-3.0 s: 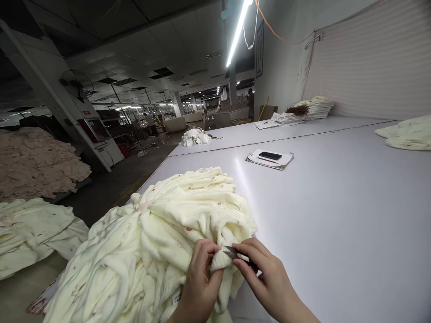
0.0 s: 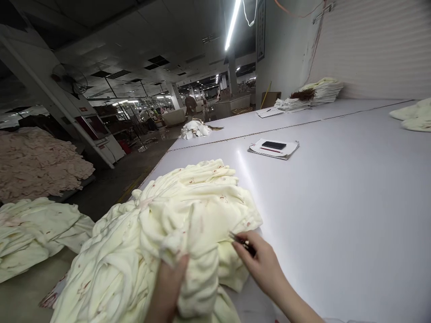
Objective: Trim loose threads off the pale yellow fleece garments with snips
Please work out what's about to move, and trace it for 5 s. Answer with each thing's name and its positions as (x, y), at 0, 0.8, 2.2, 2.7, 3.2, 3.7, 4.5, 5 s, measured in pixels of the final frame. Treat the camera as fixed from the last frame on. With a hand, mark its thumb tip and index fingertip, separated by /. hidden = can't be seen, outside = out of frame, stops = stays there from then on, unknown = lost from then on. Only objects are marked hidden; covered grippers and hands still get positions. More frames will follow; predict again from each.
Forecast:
black thread snips: (242, 242) (260, 226) (238, 234) (238, 237) (244, 234) (231, 242) (227, 240) (246, 233)
bundle of pale yellow fleece garments: (164, 239) (164, 225) (163, 228) (161, 232) (158, 235) (156, 234) (157, 238) (162, 237)
left hand: (186, 250)/(177, 236) (233, 231)/(232, 221) (217, 239)/(228, 225) (219, 242)/(228, 229) (210, 236)/(210, 230) (210, 244)/(209, 235) (212, 241)/(209, 228) (130, 248)/(127, 237)
right hand: (239, 242)/(238, 241) (249, 224)/(250, 221) (235, 235)/(231, 229) (234, 237)/(231, 233) (249, 238)/(242, 238) (228, 246)/(221, 241) (225, 240)/(221, 235) (238, 237)/(246, 239)

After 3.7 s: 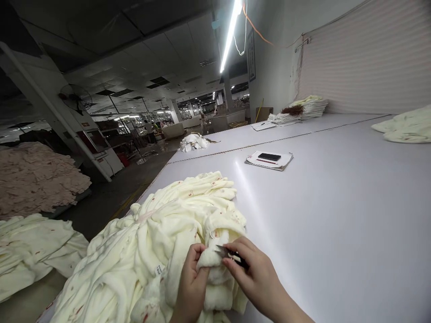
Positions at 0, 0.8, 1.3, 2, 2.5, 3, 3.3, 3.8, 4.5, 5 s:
black thread snips: (232, 256) (227, 254) (247, 247) (269, 217) (272, 213) (285, 243) (297, 270) (281, 258) (285, 265) (277, 274)
bundle of pale yellow fleece garments: (157, 249) (158, 253) (161, 253) (166, 243) (167, 235) (170, 243) (175, 247) (176, 246) (178, 249) (179, 250)
left hand: (211, 258)/(209, 249) (213, 255)/(210, 242) (130, 265)/(126, 253) (123, 251)/(140, 225) (209, 234)/(214, 221) (241, 265)/(241, 258) (251, 264)/(246, 246) (265, 258)/(261, 264) (257, 275)/(265, 261) (256, 268)/(263, 259)
right hand: (228, 259)/(222, 254) (226, 254)/(221, 249) (239, 251)/(247, 253) (265, 224)/(264, 222) (272, 221)/(269, 217) (292, 245)/(292, 249) (289, 265)/(286, 267) (272, 257)/(273, 253) (273, 264)/(267, 258) (278, 278)/(269, 265)

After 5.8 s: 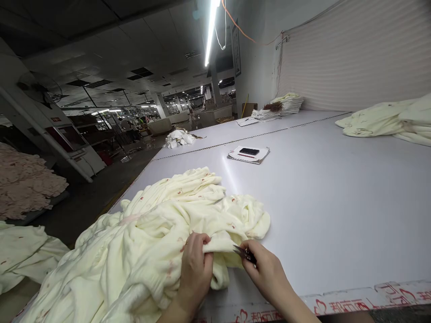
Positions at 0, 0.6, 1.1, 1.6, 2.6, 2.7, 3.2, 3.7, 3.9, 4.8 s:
black thread snips: (245, 254) (238, 252) (239, 252) (241, 244) (233, 256) (234, 253) (236, 241) (234, 262) (232, 261) (259, 222)
left hand: (209, 251)/(213, 244) (217, 257)/(221, 248) (217, 261)/(227, 254) (225, 261)/(224, 245) (214, 265)/(228, 253) (214, 265)/(228, 253) (208, 244)/(217, 237) (213, 244)/(209, 233) (212, 245)/(208, 232) (230, 258)/(240, 234)
right hand: (247, 257)/(241, 254) (233, 252)/(228, 248) (234, 254)/(227, 254) (237, 245)/(233, 242) (234, 257)/(227, 252) (233, 254)/(227, 254) (239, 241)/(235, 248) (231, 264)/(226, 256) (231, 260)/(225, 256) (248, 227)/(254, 229)

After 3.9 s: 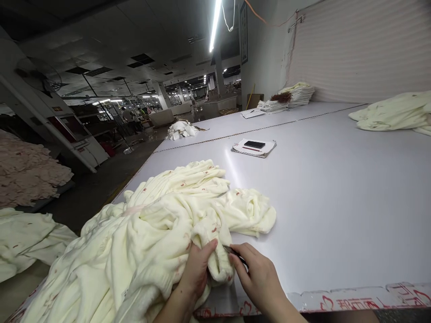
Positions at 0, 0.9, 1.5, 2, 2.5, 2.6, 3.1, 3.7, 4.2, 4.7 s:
black thread snips: (236, 255) (265, 217) (268, 227) (252, 240) (257, 242) (258, 243) (261, 241) (258, 241) (259, 244) (251, 248)
left hand: (216, 239)/(211, 225) (235, 252)/(246, 230) (243, 246)/(242, 238) (238, 238)/(232, 230) (238, 241)/(234, 232) (235, 240)/(232, 227) (232, 232)/(240, 233) (229, 231)/(238, 230) (233, 233)/(242, 232) (214, 248)/(217, 239)
right hand: (235, 254)/(229, 250) (253, 222)/(259, 224) (264, 229)/(260, 227) (247, 239)/(241, 235) (251, 243)/(244, 239) (252, 248)/(248, 238) (255, 243)/(252, 238) (251, 241)/(248, 239) (253, 244)/(250, 238) (250, 247)/(245, 243)

